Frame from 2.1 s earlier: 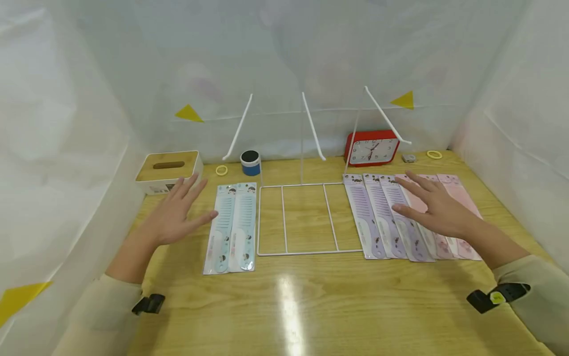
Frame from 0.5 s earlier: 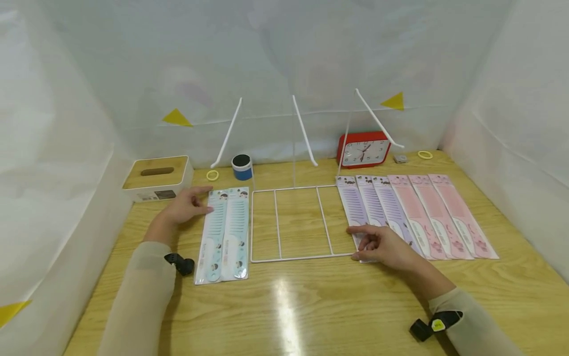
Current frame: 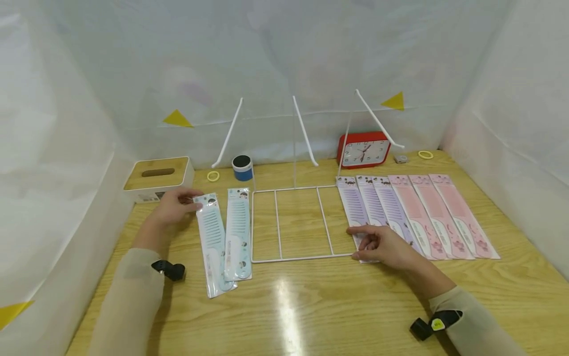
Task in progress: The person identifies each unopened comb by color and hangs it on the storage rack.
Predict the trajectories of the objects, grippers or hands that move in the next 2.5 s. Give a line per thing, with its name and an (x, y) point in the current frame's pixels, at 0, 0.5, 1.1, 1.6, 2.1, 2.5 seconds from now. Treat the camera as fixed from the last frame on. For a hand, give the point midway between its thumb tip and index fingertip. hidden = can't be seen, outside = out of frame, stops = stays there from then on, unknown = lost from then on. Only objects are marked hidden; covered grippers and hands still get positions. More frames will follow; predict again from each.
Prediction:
light blue packaged comb: (212, 243) (198, 255) (225, 230) (230, 223) (244, 171) hidden
left hand: (204, 199) (185, 197) (193, 172) (208, 162) (228, 123) unknown

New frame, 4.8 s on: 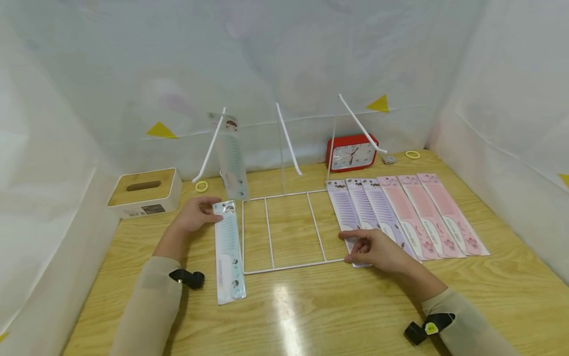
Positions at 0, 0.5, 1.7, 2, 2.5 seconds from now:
light blue packaged comb: (229, 250) (221, 264) (216, 226) (226, 195) (231, 175)
left hand: (223, 208) (212, 209) (191, 174) (206, 148) (214, 127)

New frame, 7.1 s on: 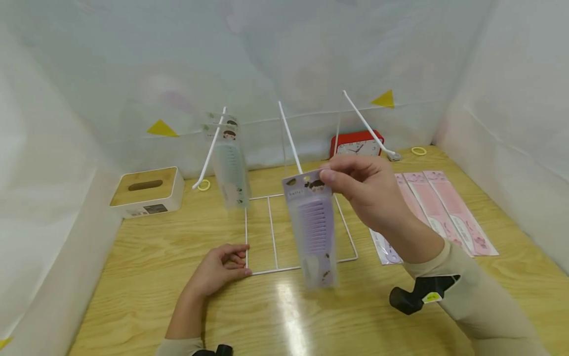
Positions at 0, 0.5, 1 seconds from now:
purple packaged comb: (314, 231) (298, 198) (283, 161)
right hand: (327, 176) (308, 148) (295, 113)

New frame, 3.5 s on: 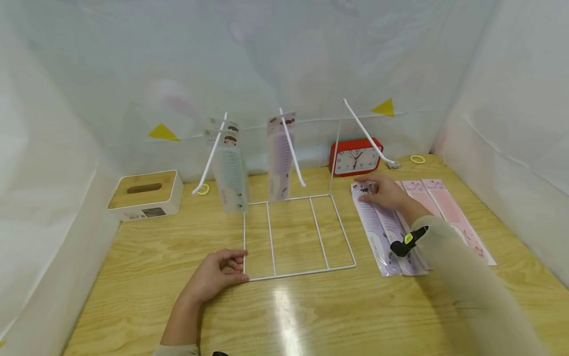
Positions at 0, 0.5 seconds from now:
right hand: (360, 189) (364, 176)

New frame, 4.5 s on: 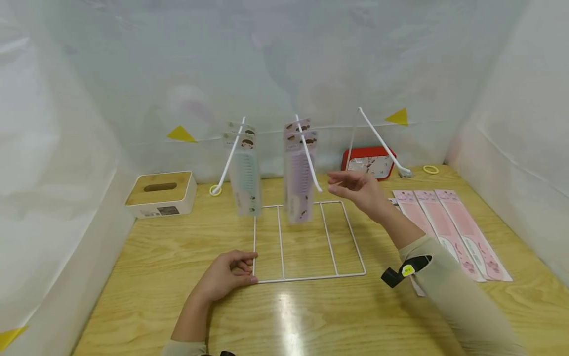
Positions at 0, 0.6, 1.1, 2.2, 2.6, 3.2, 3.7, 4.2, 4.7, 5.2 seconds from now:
purple packaged comb: (418, 286) (418, 286) (410, 245) (404, 253) (404, 253) (364, 241) (327, 235) (321, 225) (312, 195) (302, 189)
right hand: (332, 183) (377, 203) (386, 205) (387, 190) (398, 189) (380, 207) (336, 190) (322, 180) (312, 150) (315, 150)

